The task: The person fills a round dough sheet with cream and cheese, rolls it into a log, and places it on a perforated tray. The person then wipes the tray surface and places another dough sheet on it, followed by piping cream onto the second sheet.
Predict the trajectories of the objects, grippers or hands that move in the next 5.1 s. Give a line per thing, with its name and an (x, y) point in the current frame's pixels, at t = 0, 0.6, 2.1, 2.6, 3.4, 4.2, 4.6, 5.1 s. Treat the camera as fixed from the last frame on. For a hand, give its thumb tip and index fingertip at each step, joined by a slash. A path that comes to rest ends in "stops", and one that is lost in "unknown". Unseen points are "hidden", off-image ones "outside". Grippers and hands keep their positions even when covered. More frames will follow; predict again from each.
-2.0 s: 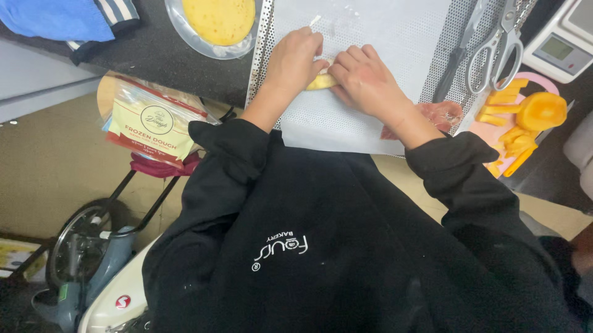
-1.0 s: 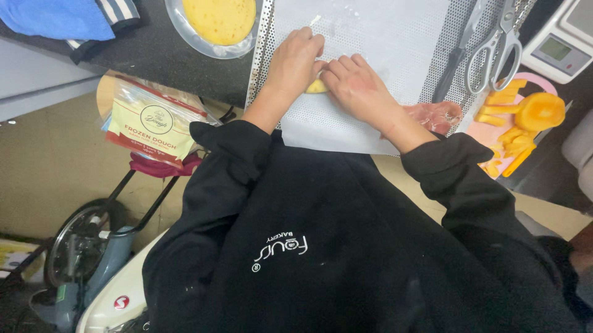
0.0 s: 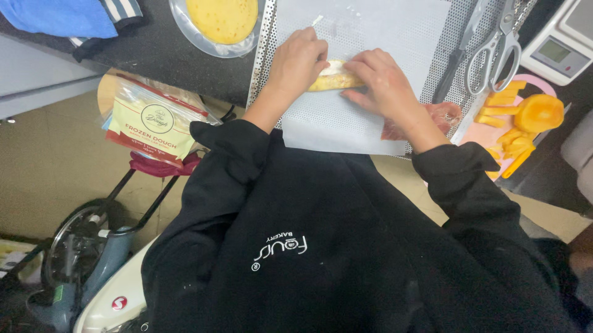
round dough sheet with cream and ham filling: (334, 78) (345, 77) (347, 78) (341, 76) (342, 69) (349, 69) (374, 104) (392, 158)
left hand: (326, 66)/(318, 62) (338, 96)/(342, 78) (343, 90)/(344, 75) (338, 94)/(337, 82) (339, 79)/(333, 68) (347, 79)/(347, 67) (364, 128)/(372, 93) (379, 159)/(396, 128)
right hand: (348, 95)/(348, 69) (355, 94)/(365, 74) (353, 96)/(354, 73) (353, 92)/(351, 75) (349, 78)/(348, 63) (356, 67)/(360, 35) (383, 121)/(416, 85) (375, 165)/(396, 137)

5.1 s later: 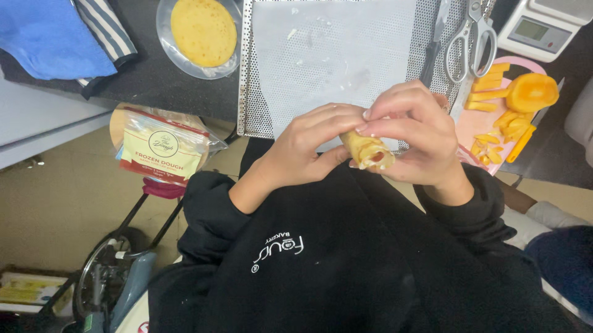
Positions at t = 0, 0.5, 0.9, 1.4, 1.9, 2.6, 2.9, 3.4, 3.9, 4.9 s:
round dough sheet with cream and ham filling: (365, 149) (367, 150) (362, 158) (350, 129) (359, 137) (351, 91) (349, 137) (379, 193) (383, 181) (390, 152)
left hand: (356, 152)/(364, 118) (353, 153)/(367, 120) (344, 158)/(352, 128) (348, 131)/(335, 109) (354, 133)/(340, 115) (354, 129)/(344, 81) (343, 157)/(353, 117) (379, 203)/(384, 182) (370, 192)/(385, 172) (379, 167)/(370, 160)
right hand: (350, 158)/(363, 127) (348, 161)/(370, 128) (333, 163)/(350, 140) (336, 133)/(377, 95) (328, 139)/(369, 118) (344, 115)/(372, 96) (351, 162)/(365, 124) (415, 195)/(408, 140) (404, 189)/(401, 152) (389, 162)/(413, 150)

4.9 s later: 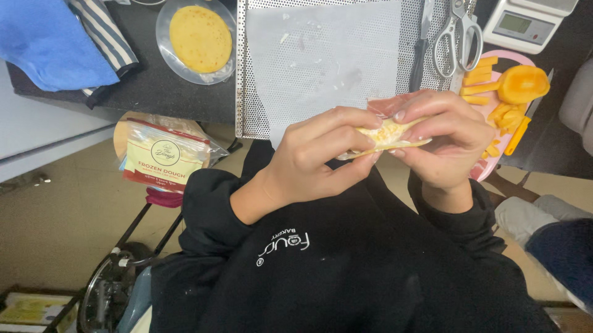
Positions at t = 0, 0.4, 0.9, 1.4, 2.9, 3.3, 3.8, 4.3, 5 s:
round dough sheet with cream and ham filling: (385, 138) (383, 131) (379, 133) (377, 130) (359, 120) (363, 112) (356, 104) (346, 91) (324, 89)
left hand: (375, 152)/(365, 145) (374, 148)/(366, 139) (366, 140)/(368, 126) (370, 145)/(371, 118) (360, 130)/(350, 86) (376, 133)/(368, 96) (367, 124)/(354, 84) (349, 98)/(344, 68) (330, 100)/(328, 76)
right hand: (385, 149)/(408, 136) (390, 133)/(408, 126) (391, 129)/(408, 126) (377, 148)/(395, 115) (371, 125)/(377, 111) (389, 116)/(390, 102) (374, 117)/(374, 96) (358, 105)/(355, 94) (336, 93)/(338, 86)

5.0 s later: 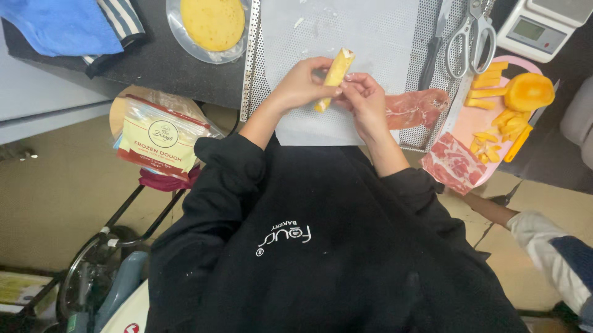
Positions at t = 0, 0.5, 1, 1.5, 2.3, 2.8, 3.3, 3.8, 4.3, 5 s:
round dough sheet with cream and ham filling: (334, 80) (334, 75) (325, 79) (328, 74) (332, 66) stops
short orange filling piece: hidden hidden hidden hidden (342, 65) (342, 65) (341, 66) (339, 84) stops
left hand: (339, 91)/(339, 67) (330, 82)/(331, 71) (320, 67)/(320, 67) (323, 59)/(322, 57) (323, 71)/(316, 63) (325, 95)/(319, 82) (326, 91)/(320, 85) (326, 89)/(319, 85) (325, 84)/(320, 84) (300, 93)/(300, 87)
right hand: (345, 85)/(347, 78) (339, 82)/(346, 82) (336, 89)/(346, 86) (347, 86)/(354, 71) (346, 98)/(348, 86) (343, 104)/(343, 89) (345, 73)/(347, 64) (345, 93)/(344, 81) (349, 93)/(347, 78) (344, 89)/(344, 78)

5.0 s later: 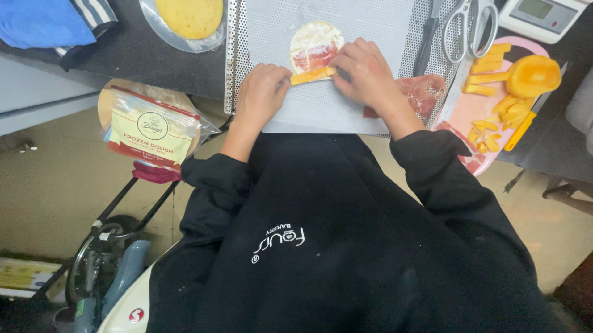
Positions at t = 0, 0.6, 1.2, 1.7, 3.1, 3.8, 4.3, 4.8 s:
round dough sheet with cream and ham filling: (316, 52) (319, 48) (322, 47) (321, 45) stops
short orange filling piece: (330, 70) (336, 68) (340, 66) (340, 63) (340, 53) stops
long orange filling strip: (309, 77) (314, 73) (317, 70) (317, 67) (318, 55) (325, 53) (316, 57) (318, 57)
left hand: (288, 83)/(288, 76) (293, 82)/(290, 80) (302, 81)/(295, 72) (308, 76)/(302, 65) (309, 71)/(311, 52) (316, 65)/(317, 53) (306, 75)/(300, 57) (308, 74)/(303, 55)
right hand: (335, 77)/(334, 65) (343, 73)/(342, 61) (347, 71)/(350, 59) (342, 69)/(348, 56) (348, 54)/(347, 44) (343, 64)/(338, 46) (344, 65)/(348, 47) (343, 64)/(345, 48)

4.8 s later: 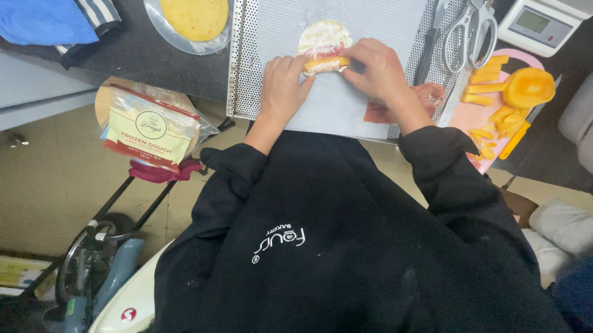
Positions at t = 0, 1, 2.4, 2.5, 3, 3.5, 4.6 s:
left hand: (310, 78)/(306, 60) (318, 78)/(320, 63) (323, 70)/(315, 65) (321, 64)/(316, 64) (317, 80)/(318, 63) (318, 80)/(322, 64) (318, 63)/(322, 54)
right hand: (345, 70)/(347, 55) (341, 72)/(340, 54) (335, 67)/(345, 56) (335, 63)/(345, 55) (342, 74)/(341, 59) (339, 75)/(341, 62) (344, 70)/(347, 51)

